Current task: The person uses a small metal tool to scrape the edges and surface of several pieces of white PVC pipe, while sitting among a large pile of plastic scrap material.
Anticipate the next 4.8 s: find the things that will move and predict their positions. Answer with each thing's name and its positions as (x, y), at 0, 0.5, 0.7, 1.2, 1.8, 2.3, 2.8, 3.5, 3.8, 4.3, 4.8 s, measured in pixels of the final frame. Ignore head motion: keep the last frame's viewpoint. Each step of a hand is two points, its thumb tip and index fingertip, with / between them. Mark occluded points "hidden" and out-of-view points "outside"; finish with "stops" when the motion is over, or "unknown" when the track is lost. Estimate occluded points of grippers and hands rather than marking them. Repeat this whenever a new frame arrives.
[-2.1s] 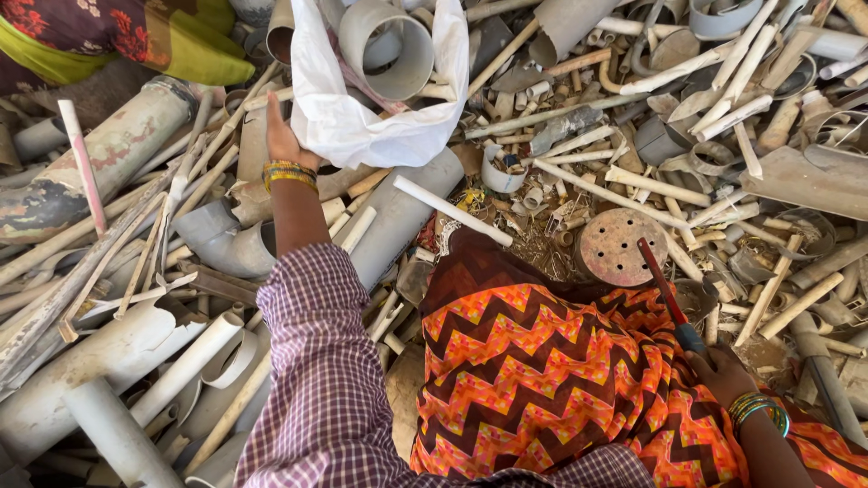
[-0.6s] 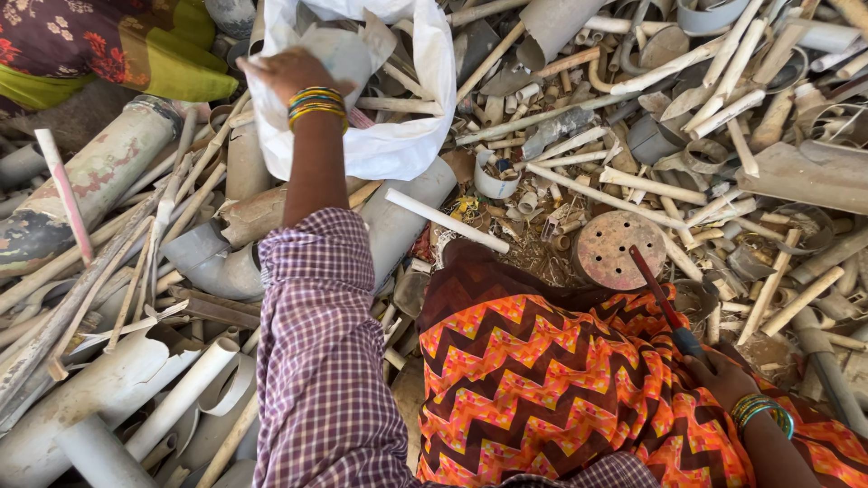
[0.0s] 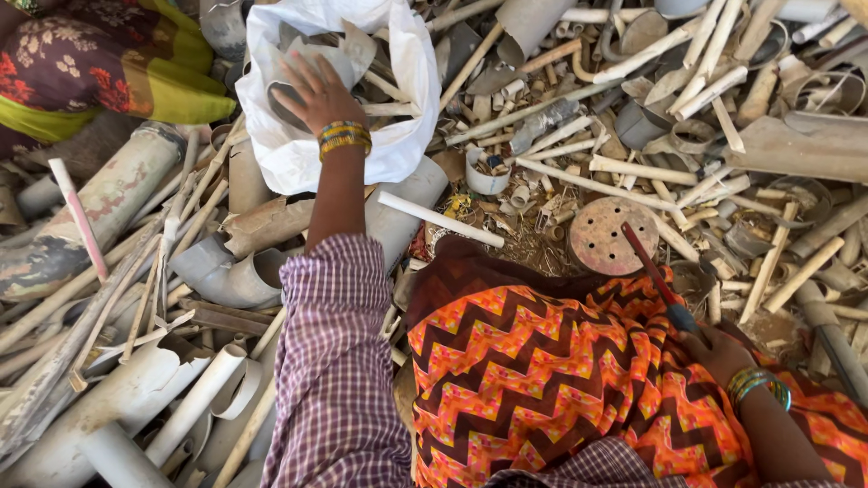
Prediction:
wide grey pipe section: (306, 81) (320, 95) stops
broken curved PVC pipe collar: (355, 49) (355, 49) (355, 49) (355, 49) (359, 47) (362, 46) (386, 63) (453, 109) (400, 122) (435, 100) (295, 43)
left hand: (345, 104)/(317, 60) (553, 172)/(530, 139) (638, 253)/(624, 215) (440, 118)/(428, 96) (363, 33)/(343, 8) (341, 4)/(312, 12) unknown

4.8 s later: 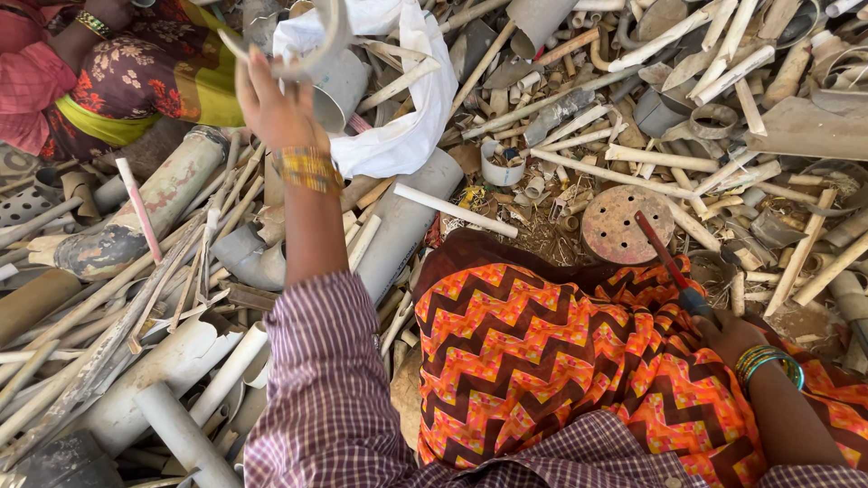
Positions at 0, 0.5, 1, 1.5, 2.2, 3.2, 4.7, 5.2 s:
white plastic sack: (380, 102) (380, 102) (380, 102) (351, 97) (356, 110) stops
red metal tool with blue grip: (679, 279) (685, 282) (692, 285) (692, 284) (668, 275) (788, 244) (715, 151) (681, 248)
broken curved PVC pipe collar: (301, 41) (372, 46) (364, 62) stops
small white PVC ring piece: hidden hidden hidden hidden hidden hidden (698, 67) (626, 158)
left hand: (257, 65)/(257, 58) (387, 70)/(377, 40) (480, 102)/(491, 76) (431, 81)/(426, 88) (547, 151)/(538, 129) (613, 244)/(609, 228) (604, 231)/(596, 215) (596, 184)/(603, 180)
right hand: (689, 315)/(701, 314) (693, 315)/(707, 324) (698, 318)/(710, 324) (699, 320)/(711, 330) (685, 315)/(694, 316) (745, 267)/(743, 275) (719, 195)/(706, 196) (708, 298)/(691, 302)

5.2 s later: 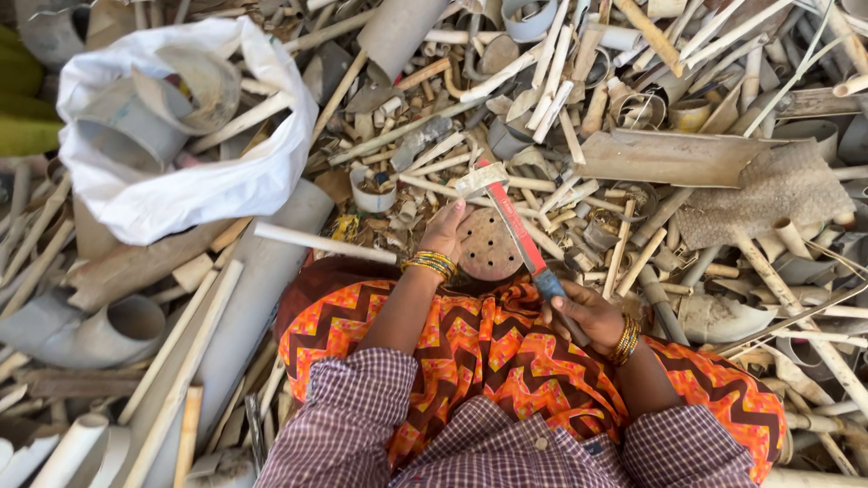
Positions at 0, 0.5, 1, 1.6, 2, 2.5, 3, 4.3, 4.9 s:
red metal tool with blue grip: (532, 255) (518, 301) (514, 270) (528, 281) (530, 282) (569, 264) (531, 270) (531, 271) (524, 283)
small white PVC ring piece: (480, 179) (444, 206) (472, 235) (490, 251) stops
left hand: (459, 203)/(467, 199) (420, 204)/(431, 208) (465, 231)/(442, 226) (489, 244)/(456, 224) (480, 244)/(461, 229) (480, 245)/(468, 239) (487, 249)/(486, 243) (503, 265)/(482, 245) (503, 266)/(483, 246)
right hand: (556, 296)/(546, 301) (543, 336)/(537, 330) (519, 314)/(533, 290) (530, 320)/(548, 290) (530, 321)/(548, 292) (554, 296)/(553, 295) (531, 309)/(542, 285) (533, 314)/(548, 288) (532, 316)/(544, 289)

